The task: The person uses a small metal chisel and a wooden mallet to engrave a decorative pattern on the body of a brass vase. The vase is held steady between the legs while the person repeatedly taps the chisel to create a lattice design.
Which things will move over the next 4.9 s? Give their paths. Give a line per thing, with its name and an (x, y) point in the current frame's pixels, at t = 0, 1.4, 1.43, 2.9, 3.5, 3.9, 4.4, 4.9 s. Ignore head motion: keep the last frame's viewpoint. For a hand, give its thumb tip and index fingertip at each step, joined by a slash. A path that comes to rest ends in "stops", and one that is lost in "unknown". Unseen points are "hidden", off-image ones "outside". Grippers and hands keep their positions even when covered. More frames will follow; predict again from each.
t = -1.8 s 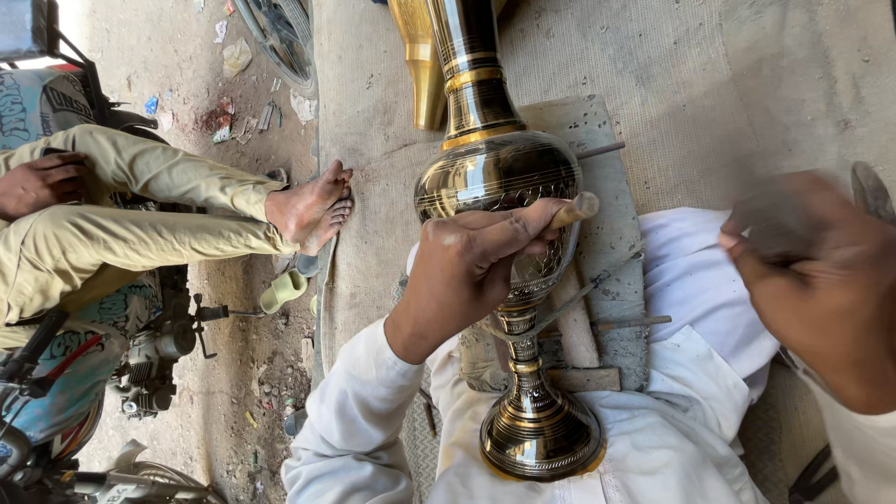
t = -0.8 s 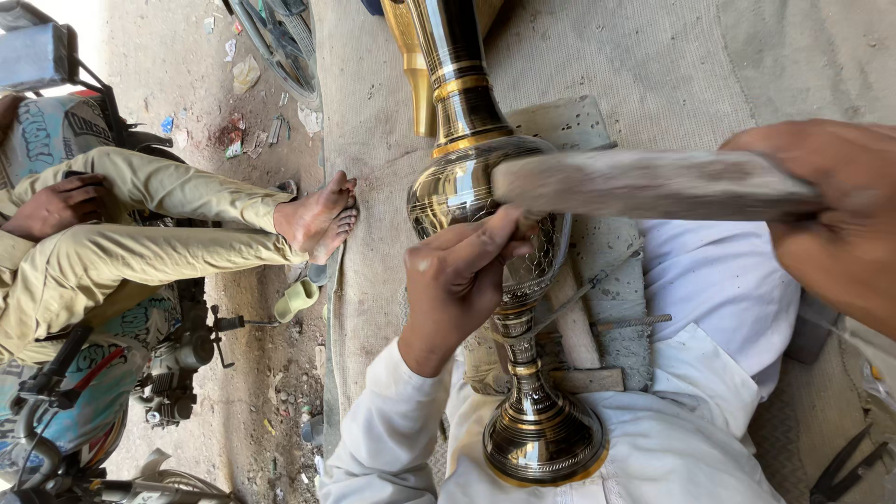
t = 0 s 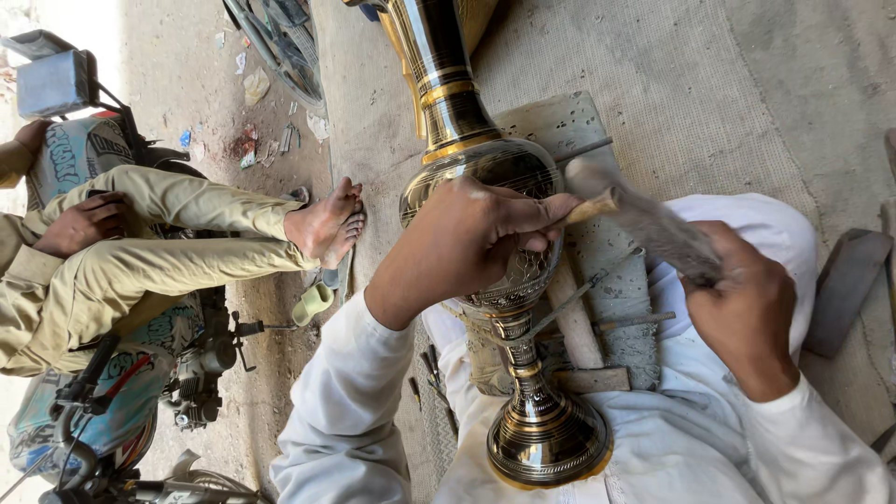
small metal chisel: (580, 213) (462, 232) (461, 233) (565, 195) (468, 230) (455, 216) (483, 205) (526, 201)
flat wooden mallet stick: (661, 231) (612, 51) (572, 84) (779, 179) (599, 152) (584, 85) (731, 72) (656, 159)
left hand: (527, 230)/(573, 207) (484, 234)/(444, 209) (485, 234)/(444, 209) (511, 224)/(552, 199) (475, 232)/(458, 198) (479, 223)/(447, 192) (481, 223)/(477, 178) (497, 227)/(512, 182)
right hand: (679, 261)/(697, 226) (720, 121)/(631, 69) (723, 118)/(629, 65) (708, 232)/(737, 198) (764, 145)/(694, 99) (715, 125)/(663, 76) (721, 141)/(695, 102) (735, 191)/(701, 149)

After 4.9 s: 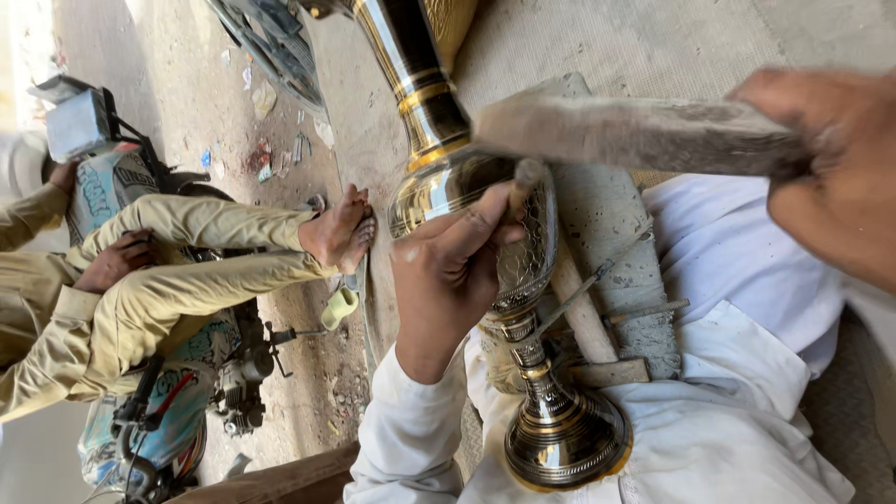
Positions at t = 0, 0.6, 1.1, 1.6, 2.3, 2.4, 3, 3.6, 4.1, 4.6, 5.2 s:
small metal chisel: (519, 196) (570, 204) (581, 218) (514, 172) (441, 213) (447, 207) (524, 169) (571, 217) (573, 187) (525, 158) (443, 193)
flat wooden mallet stick: (658, 136) (632, 202) (723, 251) (670, 122) (451, 98) (566, 99) (665, 128) (679, 217) (798, 156) (663, 123) (516, 42)
left hand: (494, 225)/(501, 179) (524, 226)/(574, 200) (530, 225)/(575, 214) (482, 213)/(509, 158) (463, 221)/(428, 190) (462, 218)/(426, 190) (484, 211)/(527, 148) (519, 223)/(557, 215) (514, 211)/(575, 168) (502, 195)/(523, 141) (462, 202)/(429, 172)
right hand: (748, 162)/(707, 119) (665, 250)/(665, 208) (687, 244)/(703, 229) (715, 164)/(714, 123) (674, 104)/(575, 22) (725, 95)/(647, 32) (661, 205)/(676, 155) (680, 245)/(704, 218) (680, 229)/(707, 201) (727, 160)/(720, 104) (686, 40)/outside

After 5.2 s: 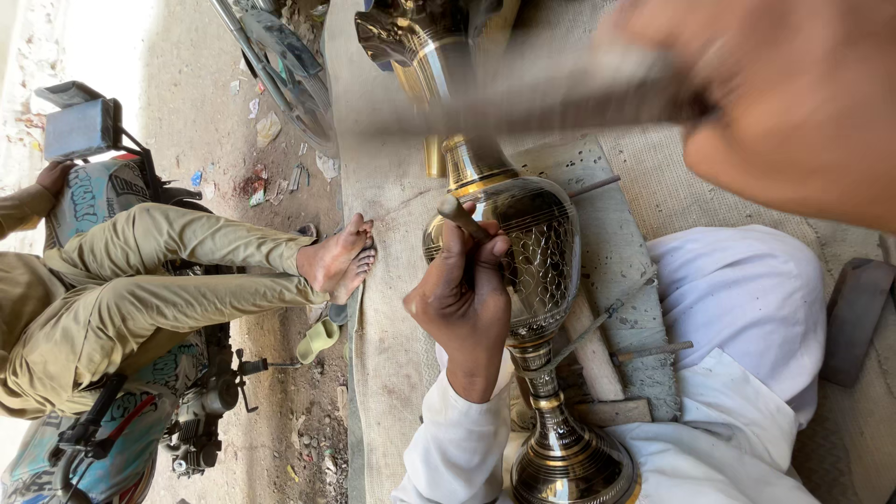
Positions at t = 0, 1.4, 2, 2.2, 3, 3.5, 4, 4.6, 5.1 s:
small metal chisel: (470, 225) (572, 198) (548, 188) (517, 188) (405, 248) (499, 201) (489, 227) (562, 212) (524, 209)
flat wooden mallet stick: (553, 101) (671, 213) (684, 139) (722, 29) (872, 238) (632, 226) (604, 156) (636, 231) (687, 157)
left hand: (484, 236)/(462, 204) (538, 228)/(571, 188) (515, 220)/(541, 183) (501, 224)/(511, 179) (433, 260)/(406, 230) (517, 227)/(494, 184) (497, 235)/(478, 201) (527, 239)/(567, 195) (508, 235)/(523, 188)
right hand: (699, 116)/(622, 58) (692, 253)/(705, 219) (736, 185)/(725, 137) (723, 125)/(713, 78) (741, 229)/(767, 213) (667, 271)/(685, 234) (699, 142)/(670, 109) (673, 266)/(673, 228) (740, 205)/(745, 159)

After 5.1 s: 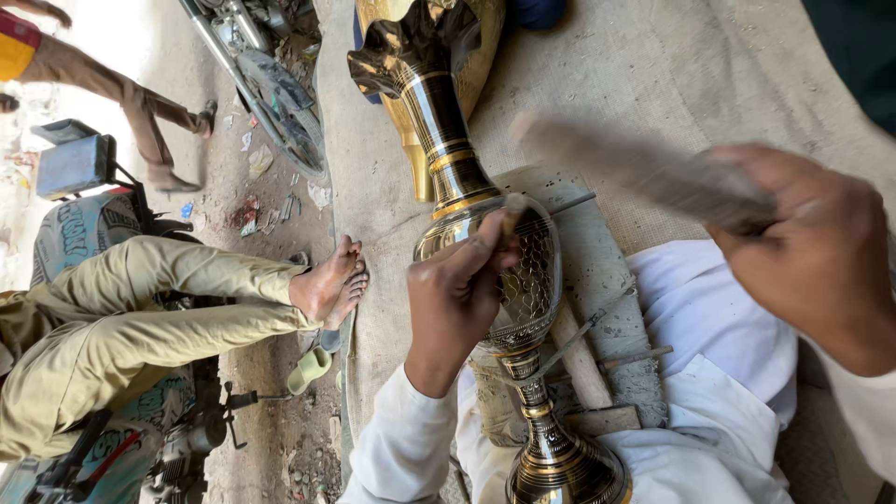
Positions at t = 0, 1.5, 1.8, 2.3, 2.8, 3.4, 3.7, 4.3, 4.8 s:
small metal chisel: (508, 227) (441, 206) (477, 191) (478, 193) (513, 184) (559, 214) (477, 176) (485, 186) (464, 213)
flat wooden mallet stick: (655, 175) (681, 156) (593, 178) (518, 8) (645, 72) (780, 146) (703, 163) (594, 82) (525, 81)
left hand: (495, 252)/(506, 207) (473, 227)/(432, 189) (504, 217)/(467, 178) (506, 216)/(473, 183) (517, 219)/(507, 171) (528, 244)/(561, 197) (502, 212)/(472, 159) (504, 216)/(480, 177) (489, 226)/(464, 201)
right hand: (706, 217)/(706, 175) (634, 241)/(655, 206) (658, 199)/(645, 166) (621, 87)/(597, 66) (686, 139)/(672, 100) (704, 206)/(725, 188) (696, 221)/(701, 185) (682, 85)/(633, 53) (631, 71)/(595, 54)

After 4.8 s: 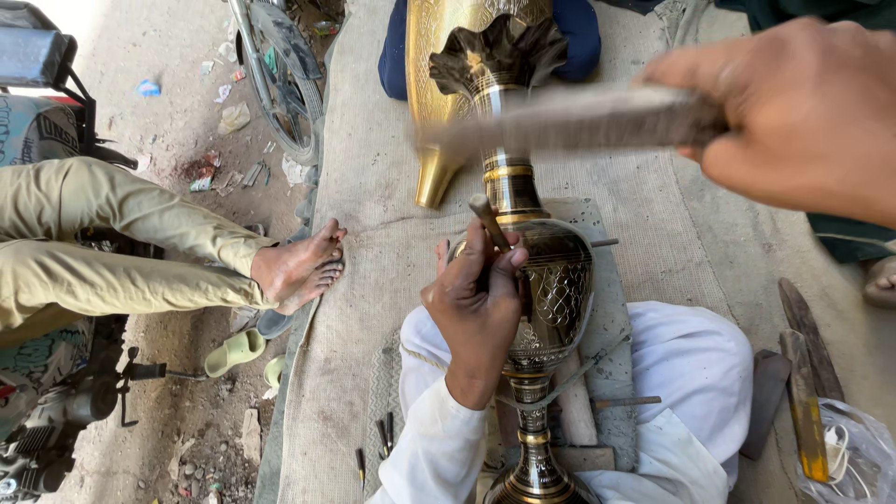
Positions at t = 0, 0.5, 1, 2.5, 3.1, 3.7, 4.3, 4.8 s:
small metal chisel: (493, 228) (482, 249) (490, 202) (466, 248) (530, 202) (544, 216) (577, 248) (525, 232)
flat wooden mallet stick: (588, 122) (541, 107) (637, 132) (489, 65) (619, 173) (638, 170) (674, 239) (651, 180)
left hand: (512, 247)/(497, 216) (501, 261)/(473, 231) (511, 239)/(494, 195) (497, 259)/(455, 224) (534, 239)/(530, 194) (531, 245)/(544, 204) (528, 270)/(573, 229) (525, 251)/(533, 217)
right hand: (690, 142)/(659, 117) (704, 142)/(634, 106) (742, 173)/(703, 146) (625, 116)/(579, 89) (720, 167)/(689, 158) (697, 207)/(688, 172) (704, 273)/(712, 236) (706, 212)/(682, 181)

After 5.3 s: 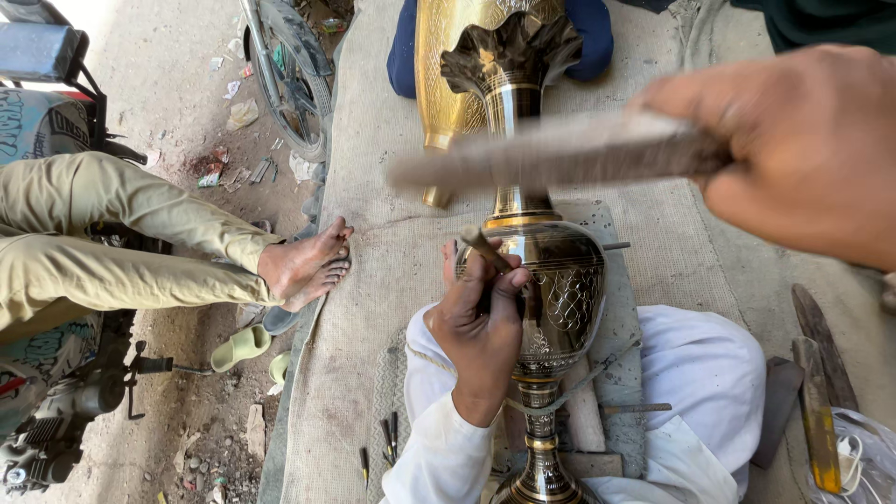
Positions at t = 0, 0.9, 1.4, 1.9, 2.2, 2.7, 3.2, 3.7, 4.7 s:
small metal chisel: (490, 253) (519, 245) (589, 258) (484, 202) (514, 188) (554, 223) (516, 213) (555, 217) (591, 284)
flat wooden mallet stick: (574, 155) (612, 172) (836, 225) (660, 339) (606, 308) (654, 240) (716, 128) (620, 226) (661, 325)
left hand: (516, 268)/(497, 238) (523, 259)/(523, 224) (550, 284)/(584, 249) (503, 241)/(509, 197) (517, 247)/(518, 180) (531, 265)/(560, 225) (518, 246)/(520, 202) (540, 254)/(553, 217) (547, 293)/(601, 272)
right hand: (699, 166)/(650, 137) (712, 190)/(669, 151) (724, 282)/(742, 255) (669, 352)/(683, 333) (611, 355)/(640, 312) (640, 310)/(652, 269) (701, 202)/(689, 177) (692, 252)/(667, 225) (665, 345)/(684, 337)

